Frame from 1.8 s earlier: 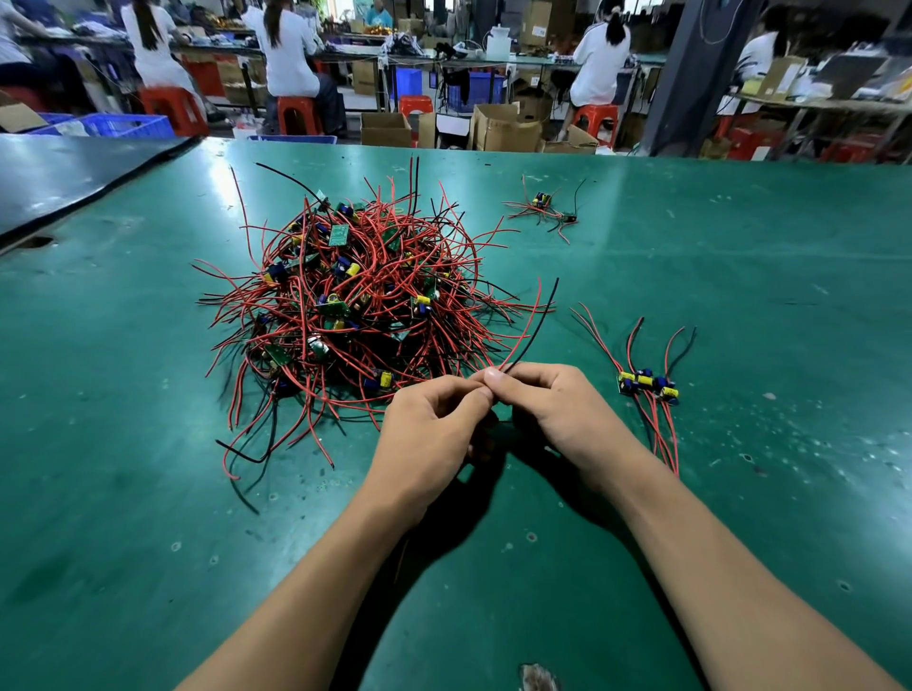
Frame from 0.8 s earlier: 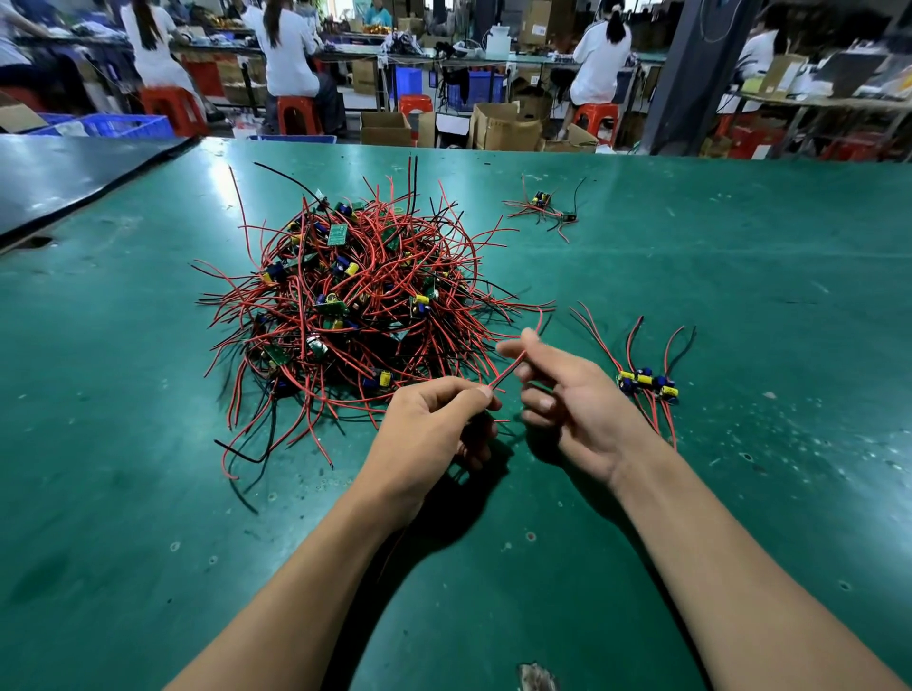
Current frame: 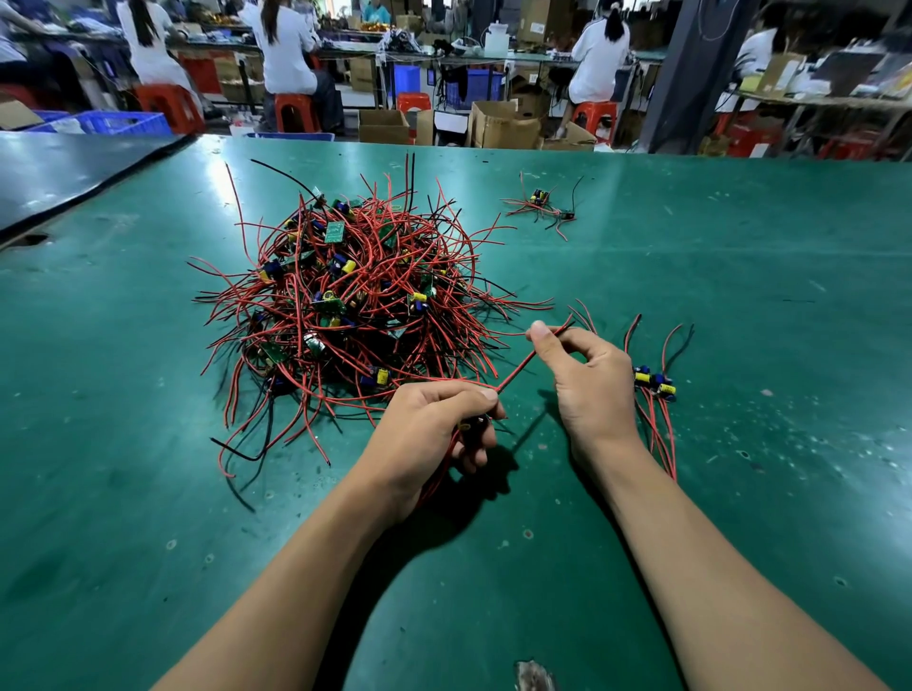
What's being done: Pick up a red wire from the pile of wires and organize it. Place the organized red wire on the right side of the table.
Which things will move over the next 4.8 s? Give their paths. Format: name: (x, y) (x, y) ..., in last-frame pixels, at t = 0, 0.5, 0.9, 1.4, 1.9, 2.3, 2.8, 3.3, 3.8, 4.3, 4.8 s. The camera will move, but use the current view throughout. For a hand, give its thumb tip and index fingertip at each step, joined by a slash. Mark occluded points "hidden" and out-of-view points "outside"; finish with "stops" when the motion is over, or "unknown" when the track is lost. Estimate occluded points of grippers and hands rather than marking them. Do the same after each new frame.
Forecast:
small circuit board with red wires: (476, 423) (472, 421) (482, 404) (547, 379) (619, 368) (627, 374) (636, 382) stops
small circuit board with red wires: (375, 378) (375, 378) (375, 378) (375, 378) (375, 378) (375, 378) (376, 379) (377, 380) (440, 367) (480, 392) (502, 413)
left hand: (495, 397)/(505, 420) (486, 390)/(498, 413) (435, 334)/(499, 381) (433, 335)/(493, 361) (450, 354)/(478, 374) (438, 372)/(447, 371) (431, 389)/(431, 373) (444, 403)/(471, 383) (437, 381)/(426, 363) (501, 405)/(487, 369) (503, 396)/(511, 397)
right hand: (536, 322)/(535, 347) (552, 317)/(561, 351) (527, 324)/(532, 348) (513, 361)/(526, 357) (588, 356)/(601, 337) (533, 376)/(545, 359) (502, 386)/(508, 366) (470, 412)/(465, 402) (557, 340)/(559, 320) (571, 335)/(569, 317) (489, 369)/(489, 365)

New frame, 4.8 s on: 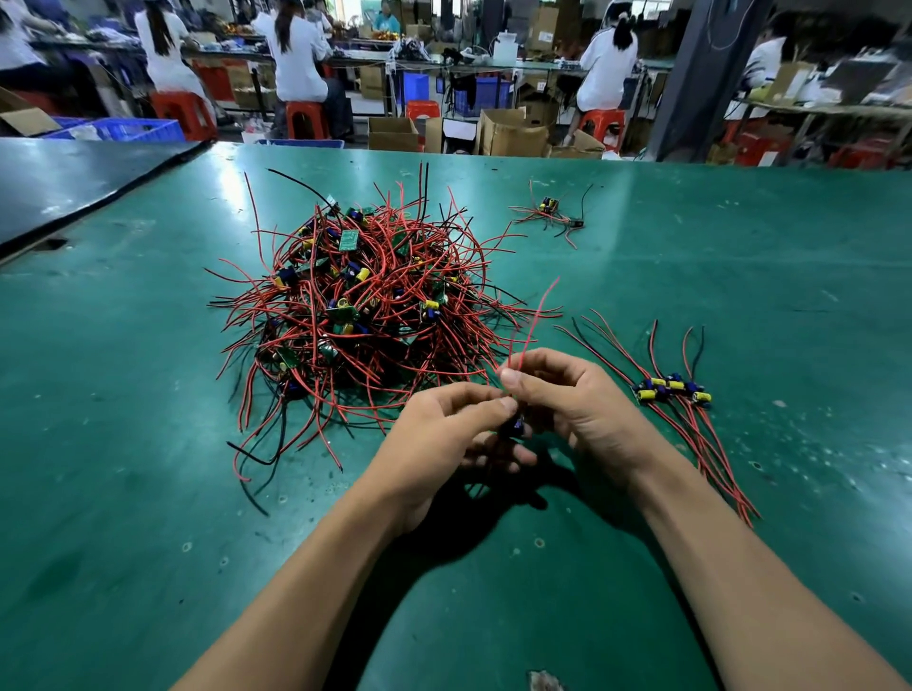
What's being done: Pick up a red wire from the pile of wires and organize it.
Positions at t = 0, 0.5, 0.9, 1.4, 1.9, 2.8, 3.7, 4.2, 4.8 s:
small circuit board with red wires: (513, 423) (507, 425) (502, 431) (493, 432) (497, 442) (494, 444) (494, 451) (489, 438) (497, 386)
left hand: (514, 405)/(521, 406) (510, 427)/(515, 415) (511, 409)/(529, 422) (500, 408)/(521, 421) (507, 418)/(516, 429) (507, 410)/(509, 430) (516, 424)/(519, 443) (503, 389)/(516, 417) (501, 392)/(499, 358)
right hand: (500, 379)/(499, 374) (498, 373)/(521, 388) (494, 379)/(523, 396) (488, 395)/(468, 395) (511, 360)/(500, 377) (511, 361)/(505, 385) (559, 336)/(553, 355) (568, 324)/(551, 345) (488, 405)/(497, 407)

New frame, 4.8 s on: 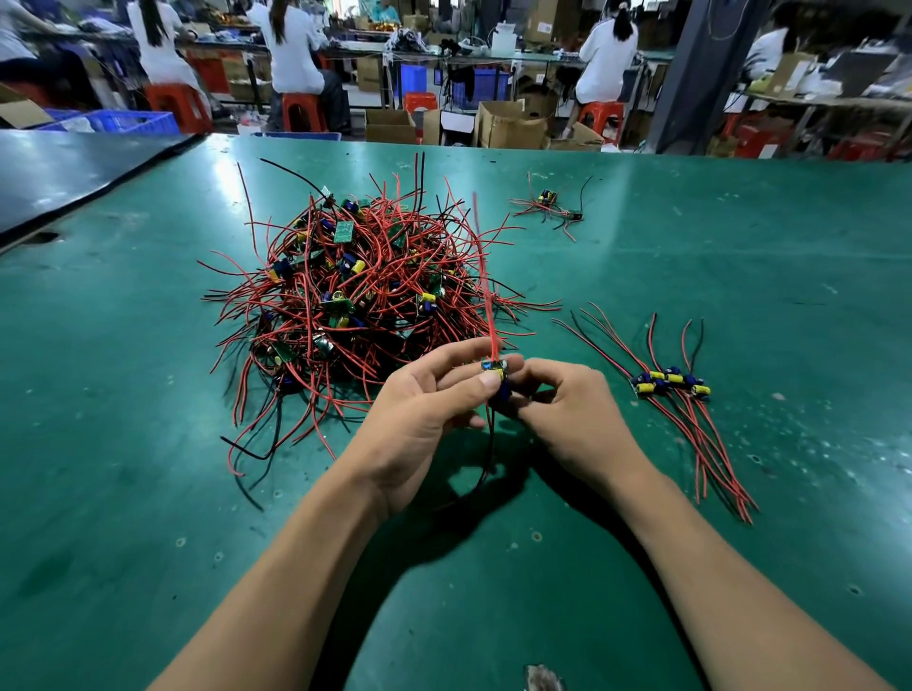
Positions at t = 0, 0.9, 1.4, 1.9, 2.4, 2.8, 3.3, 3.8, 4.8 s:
small circuit board with red wires: (496, 378) (508, 336) (521, 394) (506, 406) (498, 425) (508, 436) (491, 425) (494, 434) (490, 444)
left hand: (499, 383)/(497, 349) (495, 371)/(498, 355) (506, 385)/(515, 386) (504, 411)/(503, 398) (508, 400)/(511, 403) (519, 410)/(522, 418) (501, 395)/(517, 405) (511, 409)/(515, 420) (517, 421)/(519, 439)
right hand: (487, 398)/(495, 399) (527, 332)/(516, 371) (502, 366)/(493, 387) (501, 367)/(499, 371) (492, 368)/(529, 390) (498, 378)/(524, 397) (487, 378)/(475, 384) (502, 357)/(511, 378) (569, 320)/(570, 347)

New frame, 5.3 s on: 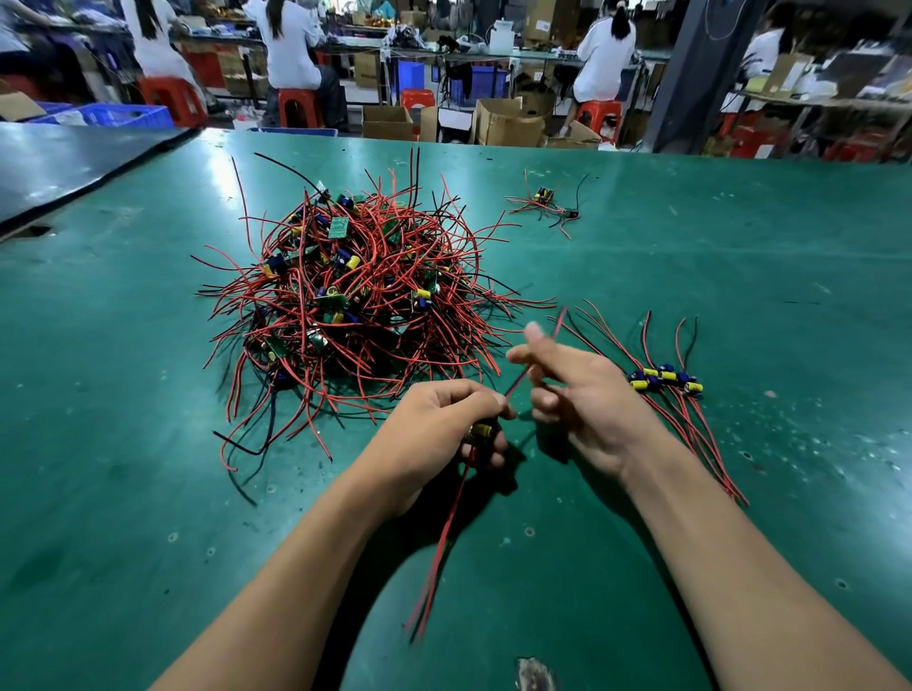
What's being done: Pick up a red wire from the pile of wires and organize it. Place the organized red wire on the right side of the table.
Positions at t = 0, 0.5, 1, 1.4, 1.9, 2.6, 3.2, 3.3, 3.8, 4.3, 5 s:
small circuit board with red wires: (483, 432) (484, 438) (488, 449) (488, 451) (485, 452) (500, 406) (552, 363) (572, 365) (613, 365) stops
left hand: (502, 403)/(510, 419) (505, 413)/(504, 427) (513, 428)/(511, 443) (512, 430)/(513, 444) (512, 432)/(512, 447) (448, 338)/(509, 388) (448, 341)/(501, 371) (451, 343)/(503, 378) (451, 345)/(494, 375) (433, 347)/(438, 335) (444, 343)/(436, 326)
right hand: (525, 332)/(505, 362) (492, 354)/(490, 383) (533, 325)/(546, 361) (550, 317)/(550, 344) (557, 313)/(554, 348) (519, 318)/(524, 352) (528, 361)/(540, 359) (550, 362)/(561, 360) (509, 377)/(511, 359) (527, 373)/(538, 352) (508, 374)/(506, 370)

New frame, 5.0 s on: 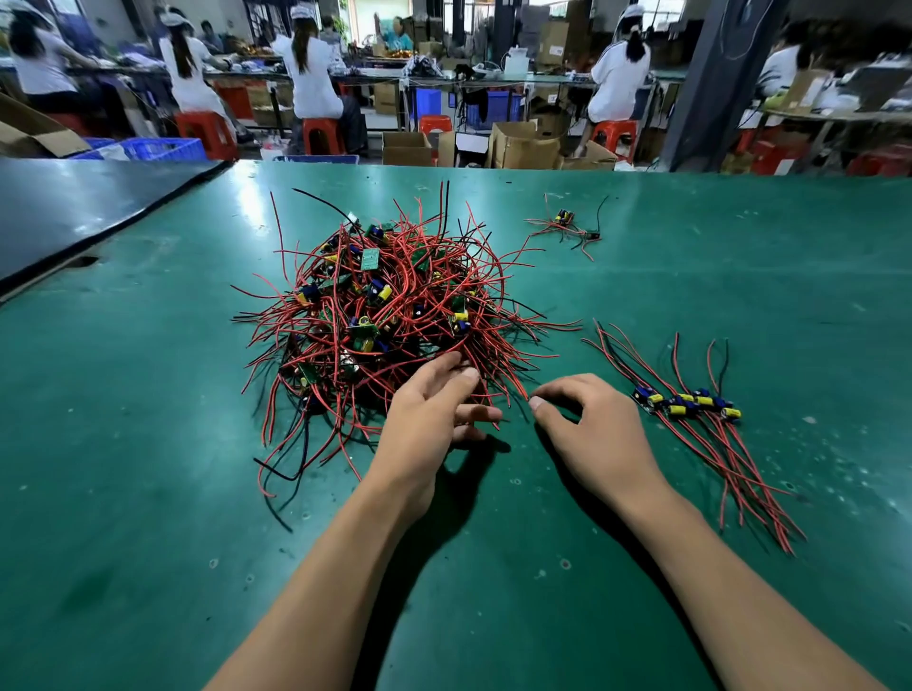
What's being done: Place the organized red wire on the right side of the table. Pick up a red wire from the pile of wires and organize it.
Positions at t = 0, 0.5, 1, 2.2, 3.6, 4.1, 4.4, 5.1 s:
small circuit board with red wires: (460, 321) (449, 316) (450, 329) (463, 338) (545, 395) (533, 409) (538, 406) (535, 438)
left hand: (473, 370)/(464, 353) (432, 345)/(447, 351) (451, 362)/(466, 377) (428, 360)/(455, 369) (524, 407)/(541, 414) (547, 422)/(538, 422) (544, 428)/(537, 417) (542, 437)/(554, 438)
right hand: (536, 401)/(533, 396) (536, 399)/(534, 394) (538, 396)/(535, 394) (536, 397)/(533, 394) (535, 392)/(547, 376) (530, 392)/(541, 395) (536, 381)/(552, 385) (523, 390)/(544, 412)

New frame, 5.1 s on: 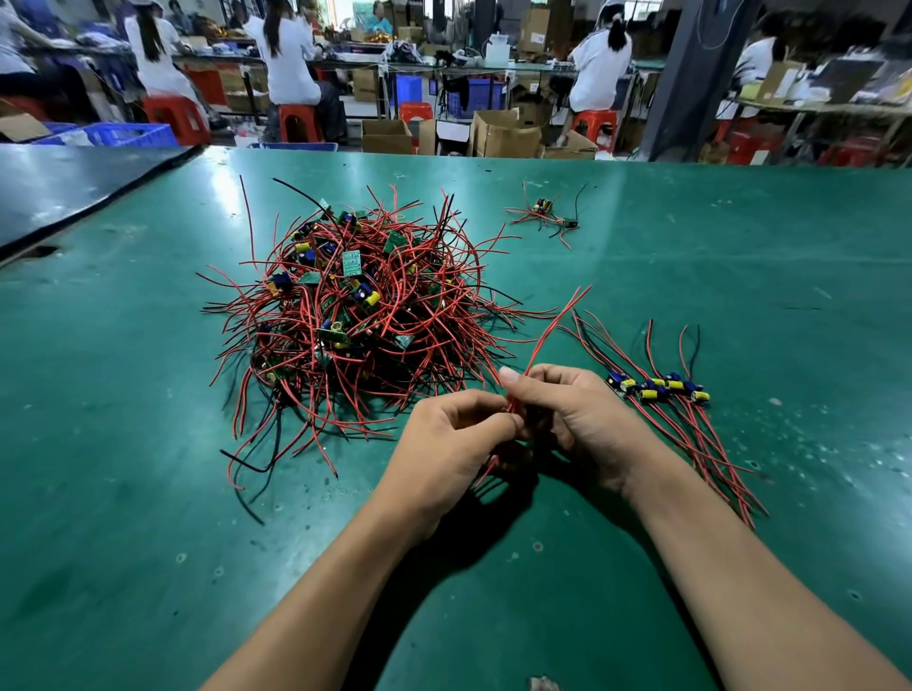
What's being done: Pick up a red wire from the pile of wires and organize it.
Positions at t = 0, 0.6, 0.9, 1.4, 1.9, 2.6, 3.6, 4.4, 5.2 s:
small circuit board with red wires: (506, 423) (491, 425) (492, 431) (500, 446) (483, 436) (493, 449) (480, 361) (526, 402) (508, 424)
left hand: (516, 423)/(527, 423) (494, 404)/(506, 418) (501, 407)/(513, 425) (514, 420)/(519, 440) (492, 410)/(506, 421) (510, 420)/(516, 435) (479, 371)/(476, 348) (513, 394)/(521, 391) (514, 416)/(490, 410)
right hand: (495, 375)/(517, 398) (487, 381)/(489, 400) (510, 354)/(515, 387) (563, 333)/(566, 361) (482, 380)/(477, 393) (557, 332)/(564, 355) (470, 407)/(502, 420) (504, 378)/(480, 400) (492, 390)/(491, 397)

